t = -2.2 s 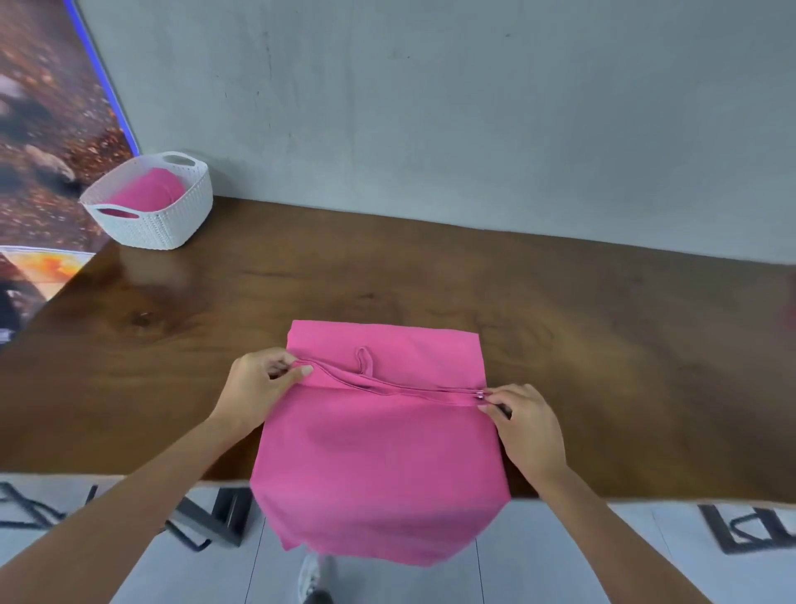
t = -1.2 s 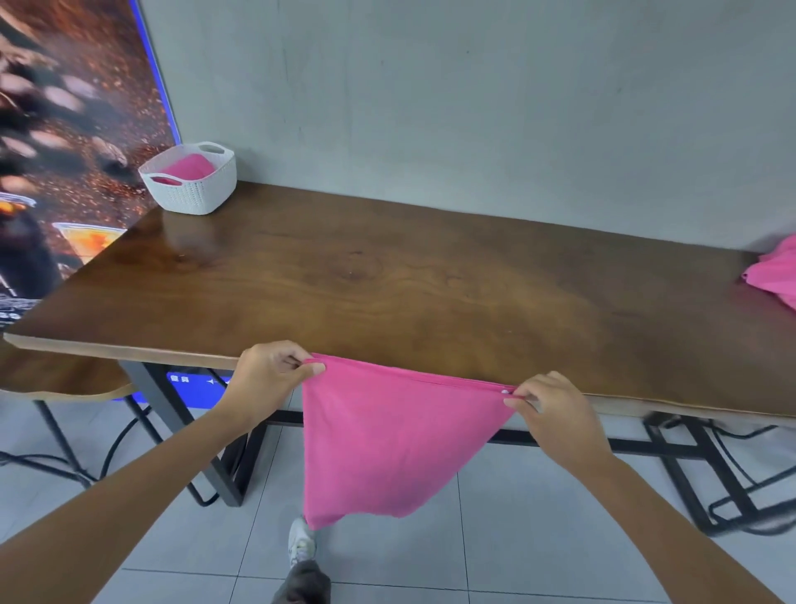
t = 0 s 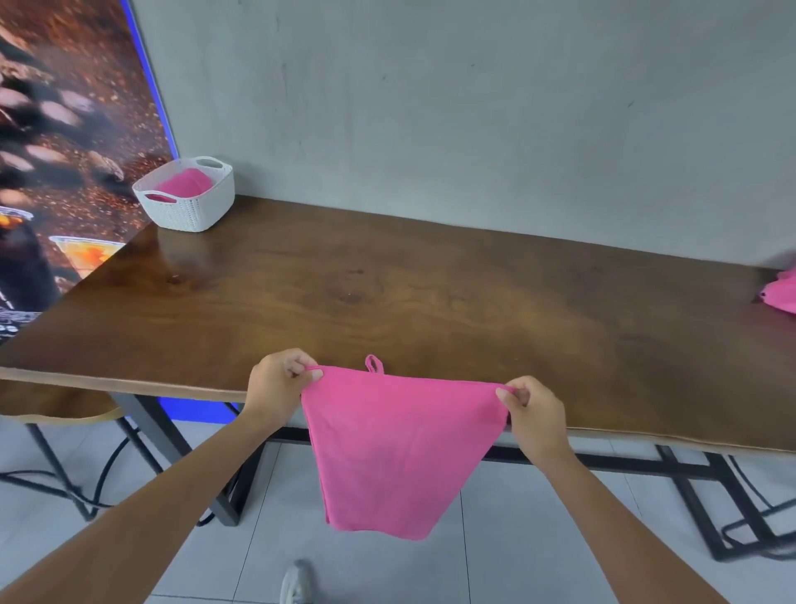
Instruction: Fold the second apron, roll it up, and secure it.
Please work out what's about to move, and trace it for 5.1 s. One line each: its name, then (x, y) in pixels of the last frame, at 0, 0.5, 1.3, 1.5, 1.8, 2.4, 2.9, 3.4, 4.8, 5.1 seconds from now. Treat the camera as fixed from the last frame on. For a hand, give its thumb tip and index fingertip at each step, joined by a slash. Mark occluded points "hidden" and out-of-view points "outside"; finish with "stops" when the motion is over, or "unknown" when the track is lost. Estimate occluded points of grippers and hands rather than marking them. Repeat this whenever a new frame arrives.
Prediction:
pink apron: (396, 446) (398, 414) (400, 378) (405, 374) (413, 346) (423, 303) (418, 296) (420, 297) (409, 324) (416, 326)
left hand: (318, 375)/(318, 378) (322, 363)/(320, 365) (345, 286)/(336, 288) (352, 272)/(341, 274) (362, 253)/(350, 257) (372, 220)/(363, 229) (371, 210)/(349, 218) (418, 244)/(402, 236) (430, 270)/(424, 255) (457, 277)/(462, 264)
right hand: (503, 392)/(502, 399) (488, 385)/(492, 386) (474, 306)/(486, 313) (474, 290)/(486, 298) (475, 265)/(483, 274) (473, 231)/(480, 240) (476, 221)/(491, 234) (474, 228)/(489, 238) (517, 372)/(532, 393) (515, 377)/(523, 391)

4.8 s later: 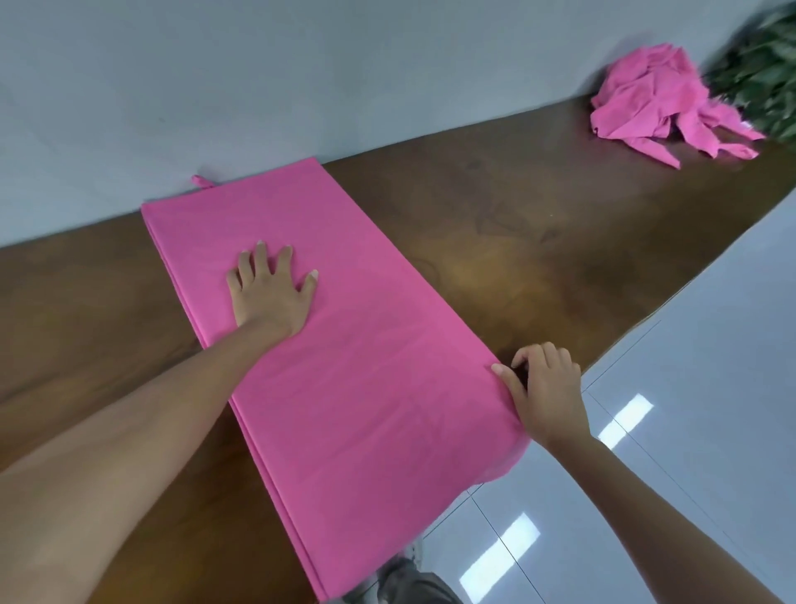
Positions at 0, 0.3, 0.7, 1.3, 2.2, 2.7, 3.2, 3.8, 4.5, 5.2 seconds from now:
pink apron: (333, 367) (341, 363) (357, 360) (374, 372) (372, 408) (306, 417) (291, 439) (317, 425) (339, 423) (353, 436)
left hand: (311, 271)/(285, 248) (351, 261)/(343, 236) (382, 240)/(389, 232) (367, 229)/(362, 226) (307, 219)/(297, 211) (189, 294)/(180, 263) (260, 372)/(251, 315) (427, 483)/(401, 415) (423, 474)/(400, 415) (430, 484)/(403, 424)
right hand: (499, 362)/(519, 372) (496, 366)/(511, 376) (491, 374)/(509, 382) (523, 407)/(541, 418) (541, 480)/(558, 488) outside outside/(400, 584) (483, 530)/(482, 505) (478, 533)/(460, 533) (508, 584)/(504, 573)

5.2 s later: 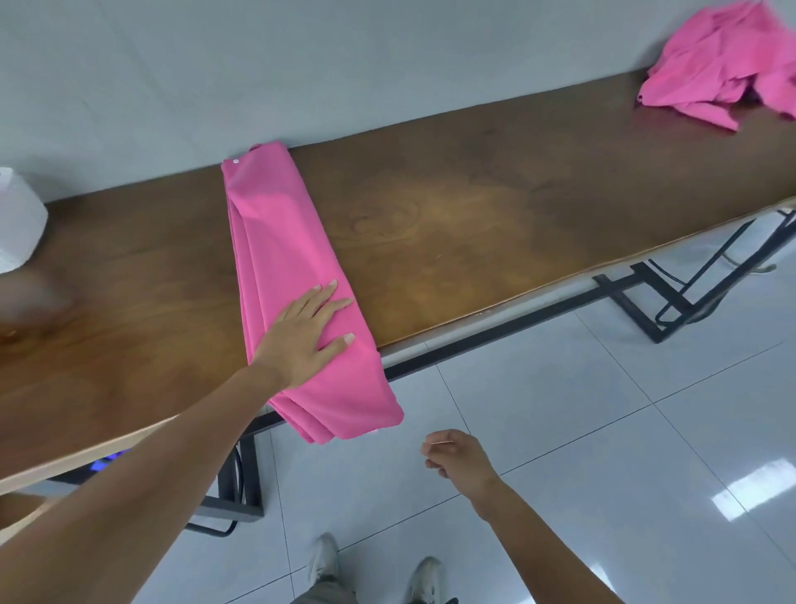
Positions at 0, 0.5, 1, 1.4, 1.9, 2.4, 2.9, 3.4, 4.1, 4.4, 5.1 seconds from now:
pink apron: (298, 286) (284, 304) (283, 301) (289, 296) (294, 277) (279, 254) (268, 232) (267, 231) (261, 253) (278, 277) (318, 330)
left hand: (350, 332)/(348, 299) (346, 367)/(344, 326) (263, 276)/(257, 268) (216, 198)/(216, 208) (220, 170)/(213, 181) (235, 169)/(238, 166) (239, 165)/(241, 163) (216, 170)/(210, 174) (212, 192)/(211, 190) (231, 229)/(230, 230) (275, 304)/(271, 310)
right hand: (423, 451)/(425, 446) (419, 389)/(412, 384) (366, 294)/(362, 282) (327, 232)/(327, 221) (307, 211)/(308, 203) (277, 160)/(277, 152) (271, 161)/(275, 166) (260, 154)/(264, 153) (279, 188)/(280, 190) (302, 224)/(296, 225) (352, 294)/(344, 294)

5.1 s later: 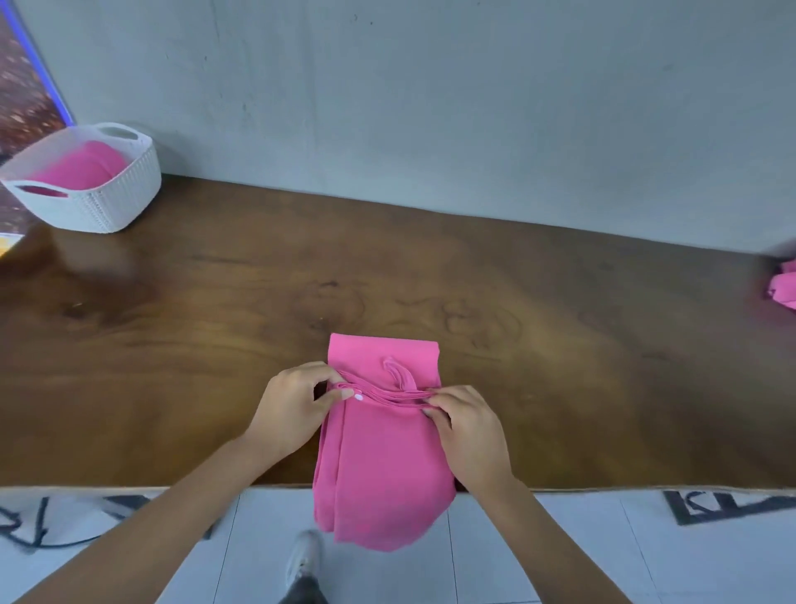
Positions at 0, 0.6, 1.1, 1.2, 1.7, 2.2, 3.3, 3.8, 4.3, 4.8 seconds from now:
pink apron: (384, 442) outside outside outside outside (411, 596) (400, 446) (407, 413) (407, 355) (400, 306)
left hand: (351, 394)/(345, 400) (395, 546)/(385, 563) (423, 567)/(414, 582) (420, 571)/(413, 582) (382, 549)/(377, 553) (364, 501)/(350, 512) (364, 348)/(350, 350) (367, 291)/(353, 292) (373, 241)/(358, 246) (374, 206)/(355, 219)
right hand: (432, 411)/(423, 406) (502, 566)/(503, 578) (545, 554)/(553, 570) (544, 558)/(548, 571) (509, 577)/(513, 588) (475, 504)/(482, 516) (435, 356)/(444, 358) (428, 297)/(437, 302) (425, 246)/(432, 256) (424, 212)/(433, 225)

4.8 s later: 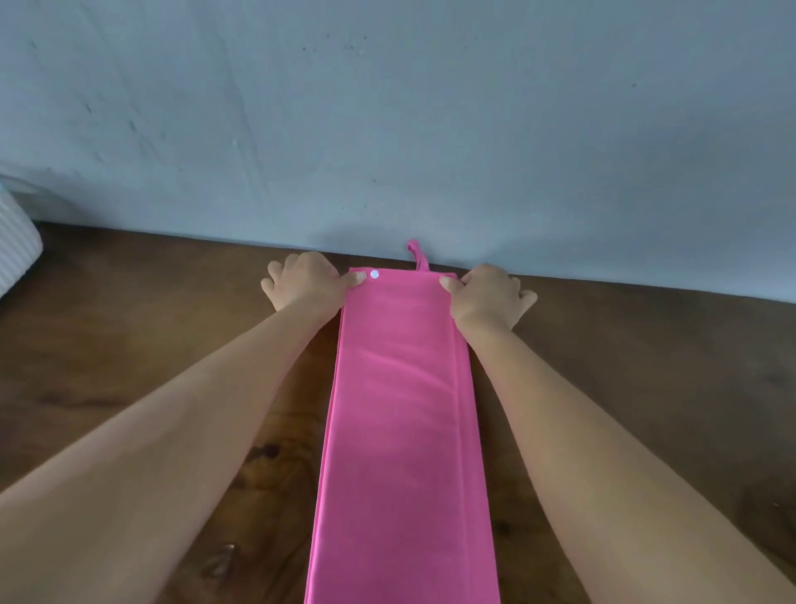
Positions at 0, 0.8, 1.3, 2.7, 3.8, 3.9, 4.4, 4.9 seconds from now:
pink apron: (402, 436) (403, 448) (415, 569) (469, 586) (478, 526) (479, 523) (454, 533) (454, 533)
left hand: (366, 268)/(336, 288) (354, 242)/(326, 278) (446, 435)/(458, 381) (431, 407)/(413, 355) (354, 459)/(303, 419) (360, 459)/(305, 416) (523, 564)/(523, 477) (379, 509)/(396, 431)
right hand: (448, 273)/(462, 292) (461, 320)/(473, 335) (481, 473)/(487, 482) outside (786, 528)/outside (788, 530)/outside (596, 549)/(591, 496) (488, 526)/(516, 469)

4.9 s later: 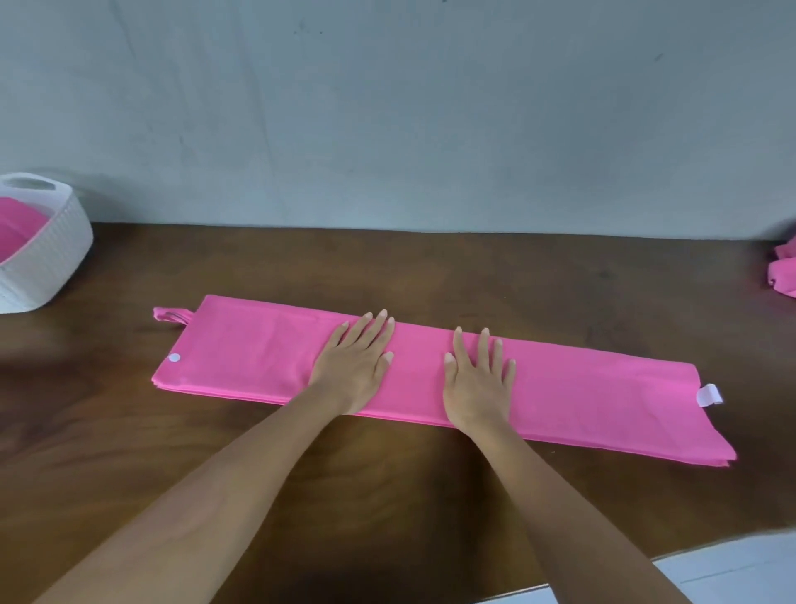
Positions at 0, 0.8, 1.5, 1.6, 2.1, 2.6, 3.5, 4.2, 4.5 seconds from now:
left hand: (388, 348)/(389, 314) (251, 318)/(244, 290) (445, 347)/(433, 323) (449, 350)/(434, 325) (455, 354)/(435, 327) (452, 374)/(415, 351) (545, 505)/(512, 491) (730, 435)/(696, 425) (730, 418)/(709, 413)
right hand: (450, 353)/(462, 327) (444, 353)/(465, 328) (479, 365)/(487, 333) (494, 370)/(498, 337) (614, 391)/(617, 350) (657, 396)/(657, 353) (659, 401)/(656, 359) (737, 399)/(694, 369) (738, 392)/(727, 398)

